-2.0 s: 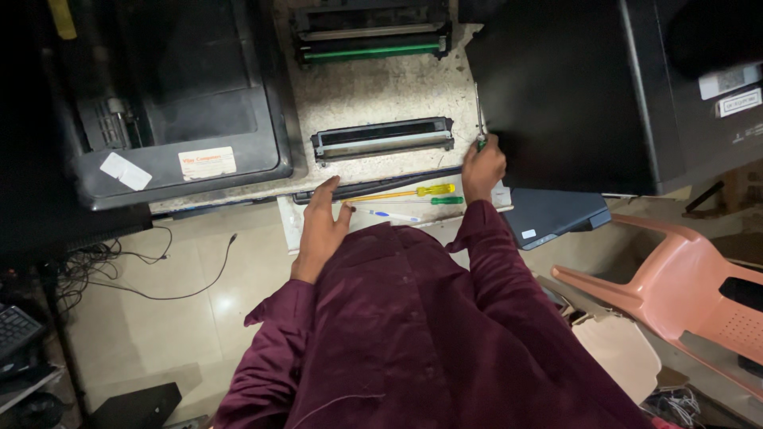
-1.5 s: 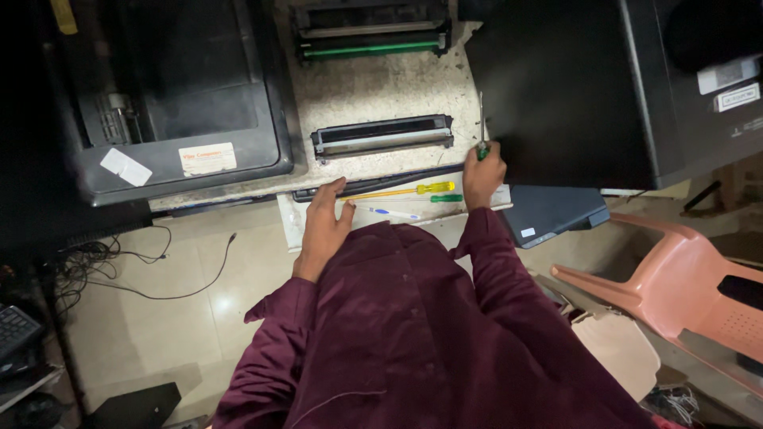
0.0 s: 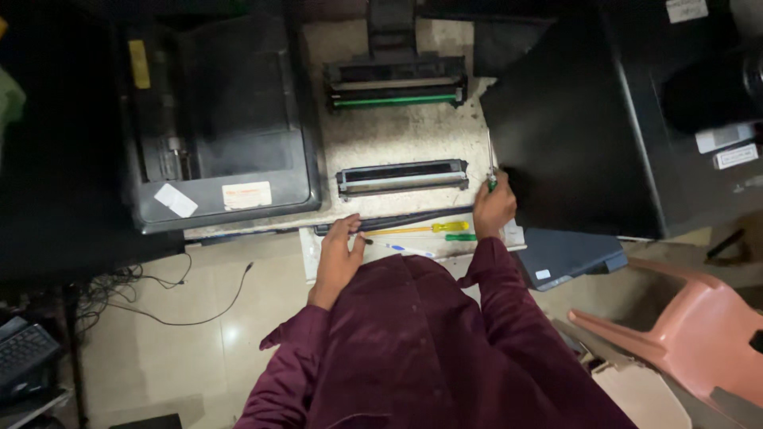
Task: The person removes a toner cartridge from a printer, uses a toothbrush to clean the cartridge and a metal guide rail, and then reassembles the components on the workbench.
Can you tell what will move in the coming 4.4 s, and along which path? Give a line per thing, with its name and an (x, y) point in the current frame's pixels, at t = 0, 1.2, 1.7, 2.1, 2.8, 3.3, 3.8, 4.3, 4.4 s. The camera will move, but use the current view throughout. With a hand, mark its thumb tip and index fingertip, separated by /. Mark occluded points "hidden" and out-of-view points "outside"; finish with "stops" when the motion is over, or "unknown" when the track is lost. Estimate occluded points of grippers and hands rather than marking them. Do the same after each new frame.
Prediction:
large green-handled screwdriver: (491, 170) (483, 166) (484, 163) (490, 168) (493, 199) (484, 180) (443, 205) (497, 181) (489, 175)
left hand: (361, 233)/(357, 216) (362, 231)/(360, 212) (362, 231)/(359, 213) (362, 229)/(359, 210) (360, 232)/(357, 213) (360, 234)/(358, 216) (415, 233)/(415, 220) (398, 234)/(402, 226) (397, 235)/(402, 226)
right hand: (486, 183)/(495, 174) (483, 179)/(495, 177) (483, 180)/(494, 173) (488, 181)/(498, 176) (487, 205)/(496, 203) (482, 194)/(488, 182) (417, 223)/(419, 221) (483, 194)/(481, 185) (481, 191)/(479, 182)

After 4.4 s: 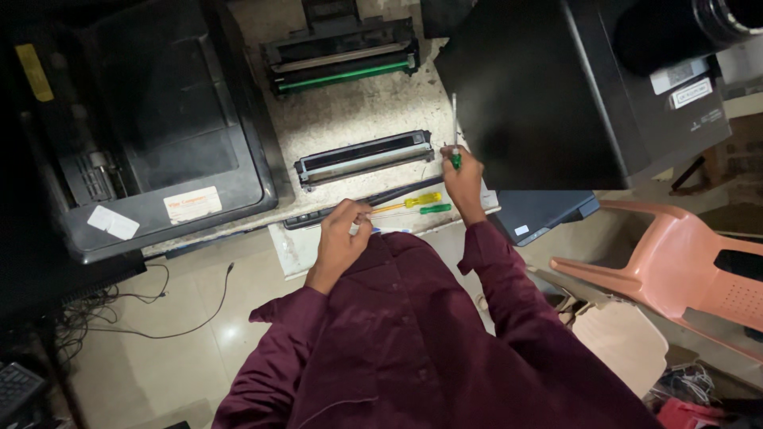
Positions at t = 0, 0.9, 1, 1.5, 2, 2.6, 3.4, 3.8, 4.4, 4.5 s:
large green-handled screwdriver: (455, 142) (457, 139) (457, 141) (455, 144) (457, 147) (425, 181) (419, 201) (419, 201) (421, 186) (422, 187)
left hand: (366, 218)/(369, 209) (332, 232)/(334, 226) (345, 237)/(348, 229) (361, 234)/(366, 230) (365, 236)/(370, 232) (355, 212)/(354, 204) (334, 193)/(337, 187) (337, 196)/(340, 190) (342, 193)/(341, 184) (343, 193)/(341, 184)
right hand: (449, 160)/(446, 150) (450, 155)/(448, 147) (449, 155)/(448, 149) (451, 161)/(448, 154) (451, 164)/(449, 157) (436, 202)/(442, 185) (451, 202)/(466, 195) (450, 201)/(462, 195) (450, 183)/(463, 173) (452, 182)/(464, 172)

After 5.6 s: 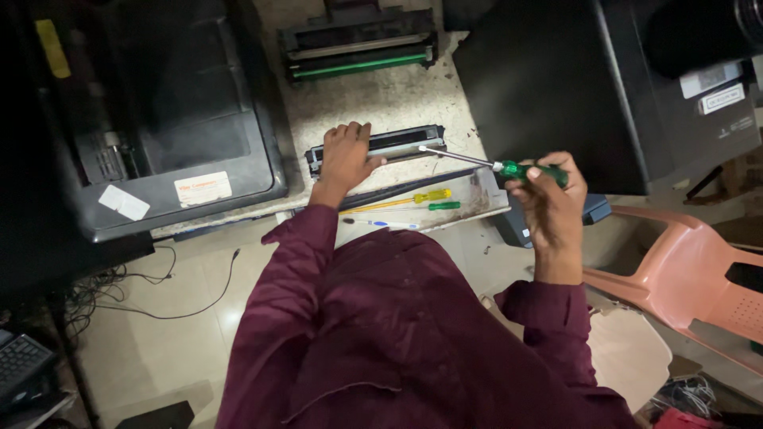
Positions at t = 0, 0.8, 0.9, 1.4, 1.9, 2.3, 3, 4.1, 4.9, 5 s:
large green-handled screwdriver: (496, 166) (487, 166) (487, 166) (484, 165) (472, 155) (466, 145) stops
left hand: (384, 161)/(367, 126) (387, 172)/(374, 147) stops
right hand: (533, 169)/(543, 163) (501, 172)/(519, 170) (500, 170)/(516, 169) (495, 168)/(513, 165) (477, 159)/(489, 150) (472, 156)/(472, 136) (470, 152)/(468, 137) (470, 148)/(478, 123) (483, 152)/(472, 134) (482, 147)/(472, 134)

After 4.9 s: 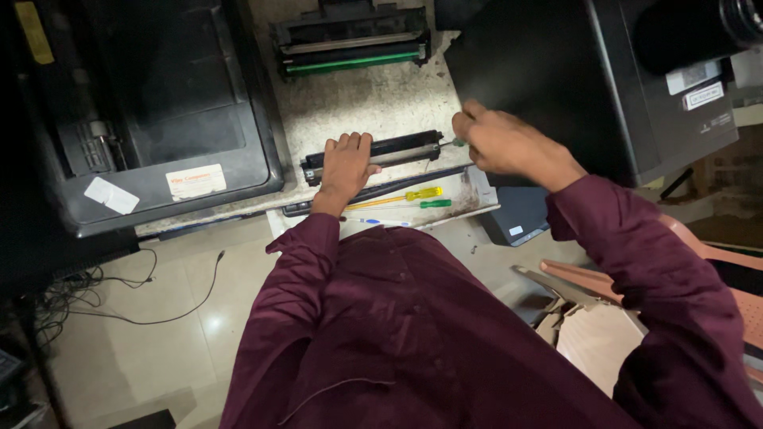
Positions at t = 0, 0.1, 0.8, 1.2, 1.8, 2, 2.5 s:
right hand: (476, 152)/(465, 133) (474, 146)/(465, 133) (470, 145)/(474, 142) (467, 137)/(464, 130) (466, 141)/(459, 127) (461, 145)/(462, 144) (472, 147)/(461, 132)

